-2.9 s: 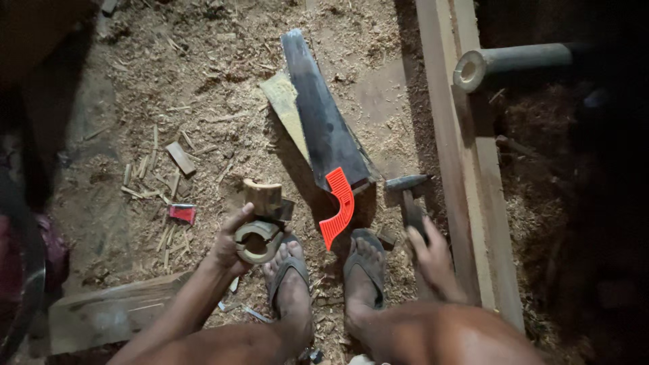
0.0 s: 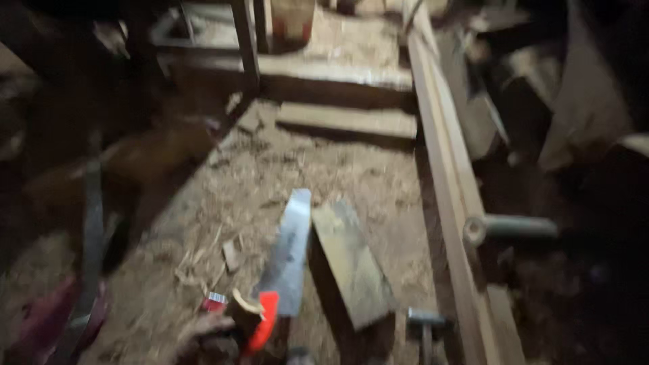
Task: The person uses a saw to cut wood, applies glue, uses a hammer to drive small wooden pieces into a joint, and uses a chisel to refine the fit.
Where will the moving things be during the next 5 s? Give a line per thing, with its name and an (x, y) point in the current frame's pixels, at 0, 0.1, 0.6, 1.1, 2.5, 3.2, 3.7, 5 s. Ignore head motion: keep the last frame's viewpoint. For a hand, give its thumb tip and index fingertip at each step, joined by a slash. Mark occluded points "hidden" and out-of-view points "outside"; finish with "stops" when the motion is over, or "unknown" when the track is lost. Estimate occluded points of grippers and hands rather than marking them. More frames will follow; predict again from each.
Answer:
hand saw with orange handle: (282, 266) (266, 274) (268, 257) stops
chisel with white handle: hidden hidden (438, 357) outside outside (497, 280) (493, 263) (460, 267)
bunch of cut bamboo pieces: (239, 314) (222, 326) (255, 294) (298, 291) (312, 318) stops
left hand: (241, 312)/(250, 309) (235, 313)/(243, 310) (262, 293)/(265, 288) (310, 302)/(300, 286) (343, 252)/(346, 241) (321, 246)/(336, 217) (361, 284)/(388, 245) (466, 273)/(485, 259)

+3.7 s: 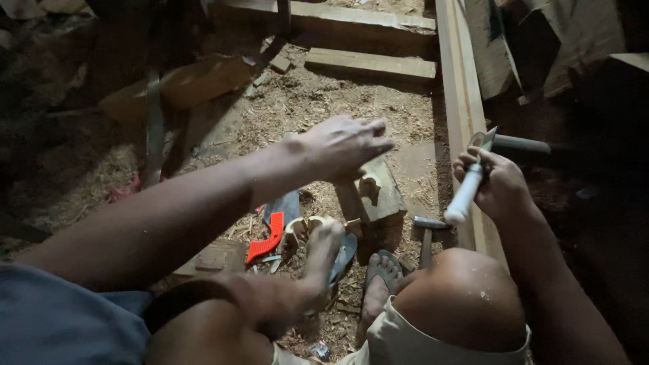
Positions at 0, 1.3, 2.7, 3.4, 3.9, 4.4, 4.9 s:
hammer with wooden handle: (428, 234) (428, 234) (438, 256) (430, 260) (437, 250) (506, 162) (423, 145)
chisel with white handle: (473, 176) (443, 176) (388, 147) (384, 146) (392, 152) (392, 153) hidden
left hand: (358, 174)/(380, 143) (445, 172)/(460, 160) (390, 125)/(390, 128) (403, 133)/(400, 148) (413, 144)/(411, 156) (419, 153)/(413, 152) (421, 157)/(412, 162)
right hand: (483, 149)/(471, 148) (455, 188)/(436, 189) (430, 280)/(436, 276) (428, 280)/(424, 284) (434, 279)/(432, 282) (488, 196)/(489, 186) (445, 167)/(457, 168)

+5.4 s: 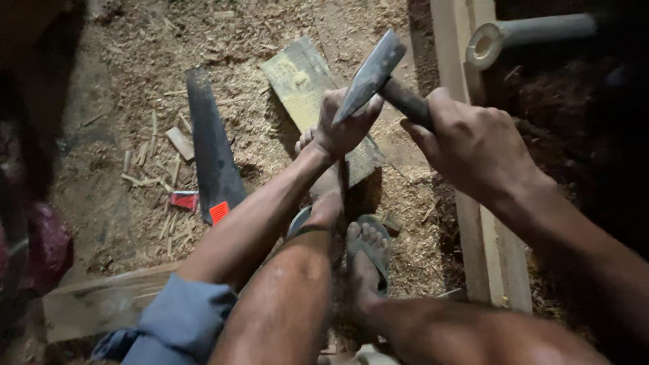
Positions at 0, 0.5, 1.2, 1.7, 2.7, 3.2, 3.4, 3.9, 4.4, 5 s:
hammer with wooden handle: (385, 85) (385, 94) (400, 93) (406, 97) (415, 118) (448, 120) (444, 125) (434, 132) (432, 126) (375, 90)
chisel with white handle: hidden hidden (333, 100) (328, 92) (328, 93) (328, 94) (310, 79) (300, 85) (337, 88) (317, 88)
left hand: (380, 103)/(375, 99) (380, 100)/(374, 98) (360, 100)/(351, 99) (355, 81)/(353, 94) (386, 136)/(384, 137) (363, 81)/(357, 92) (342, 62)/(336, 74) (325, 72)/(321, 88) (364, 77)/(361, 81) (358, 91)/(360, 95)
right hand: (417, 129)/(440, 125) (410, 131)/(432, 127) (419, 138)/(438, 140) (423, 142)/(441, 146) (435, 165)/(450, 157) (450, 159)/(462, 160) (444, 166)/(455, 171) (438, 174)/(448, 182) (437, 168)/(445, 174) (412, 122)/(427, 122)

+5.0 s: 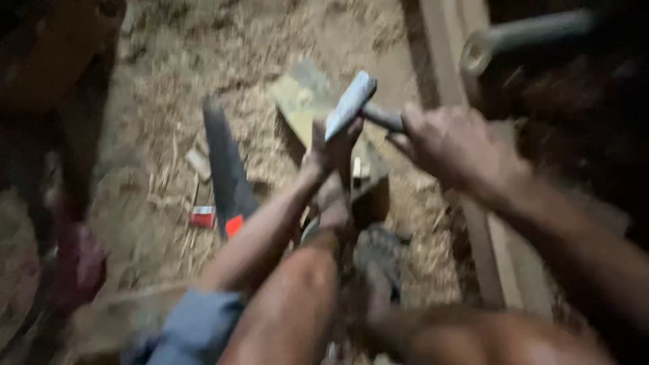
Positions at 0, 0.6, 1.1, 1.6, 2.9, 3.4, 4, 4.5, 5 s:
hammer with wooden handle: (365, 111) (405, 111) (403, 106) (381, 85) (473, 183) (470, 179) stops
chisel with white handle: (315, 112) (296, 114) (328, 113) (322, 111) (301, 145) (301, 145) (301, 146) (311, 141) (317, 98)
left hand: (354, 111)/(356, 114) (319, 102)/(320, 93) (347, 98)/(348, 112) (352, 111)/(346, 106) (342, 143)/(334, 146) (338, 151)/(335, 152) (337, 145)/(336, 151) (350, 159)/(343, 159) (355, 88)/(347, 102)
right hand: (402, 137)/(417, 136) (417, 153)/(434, 157) (414, 150)/(434, 155) (407, 133)/(428, 131) (424, 175)/(435, 203) (421, 178)/(436, 205) (417, 180)/(435, 207) (420, 182)/(435, 205) (421, 185)/(440, 212)

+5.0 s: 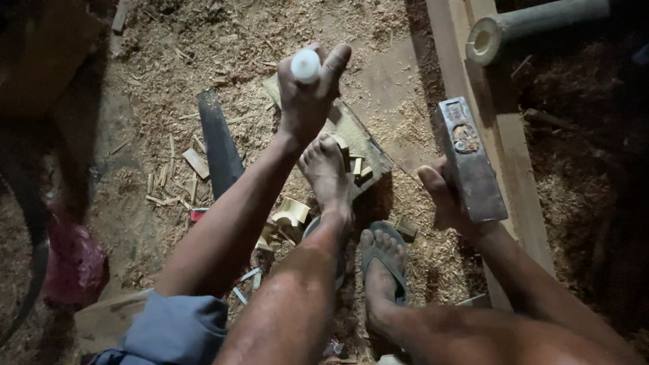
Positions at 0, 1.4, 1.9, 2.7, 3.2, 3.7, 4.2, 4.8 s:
hammer with wooden handle: (469, 162) (334, 63) (399, 95) (400, 106) (397, 95) (348, 116) (415, 93) (406, 101)
chisel with white handle: (306, 73) hidden (285, 92) (336, 83) (312, 96) (296, 108) (272, 91) (306, 93)
left hand: (348, 60)/(340, 77) (351, 93)/(339, 85) (313, 71)/(313, 94) (361, 75)/(354, 90) (342, 81)/(334, 100) (332, 101)/(325, 117) (300, 65)/(299, 91) (337, 77)/(335, 86)
right hand: (420, 168)/(440, 196) (368, 120)/(382, 96) (409, 135)/(432, 139) (409, 147)/(433, 153) (409, 135)/(428, 142) (378, 136)/(398, 134) (422, 130)/(441, 135) (416, 140)/(438, 146)

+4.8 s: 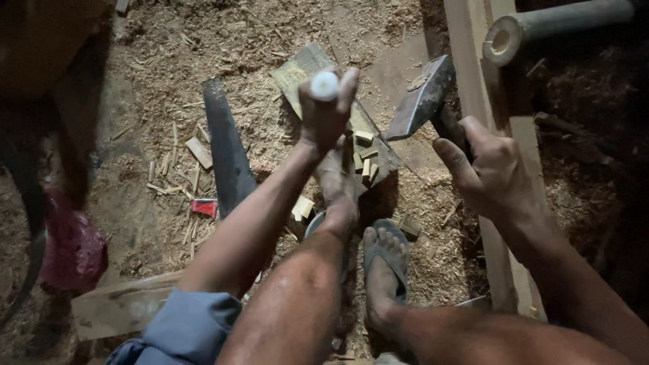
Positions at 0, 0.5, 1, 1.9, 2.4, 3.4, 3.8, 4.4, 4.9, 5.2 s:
hammer with wooden handle: (428, 104) (427, 107) (428, 73) (467, 115) (442, 120) (430, 125) (429, 123) (431, 128) (430, 126) (436, 84)
chisel with white handle: (326, 90) (323, 96) (329, 95) (299, 121) (309, 123) (304, 124) (322, 88) (310, 77) (334, 77) (336, 87)
left hand: (358, 76)/(355, 85) (349, 76)/(347, 95) (358, 76)/(348, 98) (365, 122)/(343, 118) (351, 131)/(346, 127) (345, 116)/(345, 114) (358, 76)/(338, 86) (339, 55)/(337, 78) (361, 61)/(357, 82) (364, 71)/(357, 93)
right hand: (437, 144)/(456, 152) (436, 145)/(453, 153) (441, 121)/(459, 127) (462, 152)/(465, 153) (444, 154)/(456, 164) (432, 160)/(447, 168) (433, 159)/(446, 168) (435, 164)/(446, 170) (435, 161)/(446, 169) (446, 125)/(448, 124)

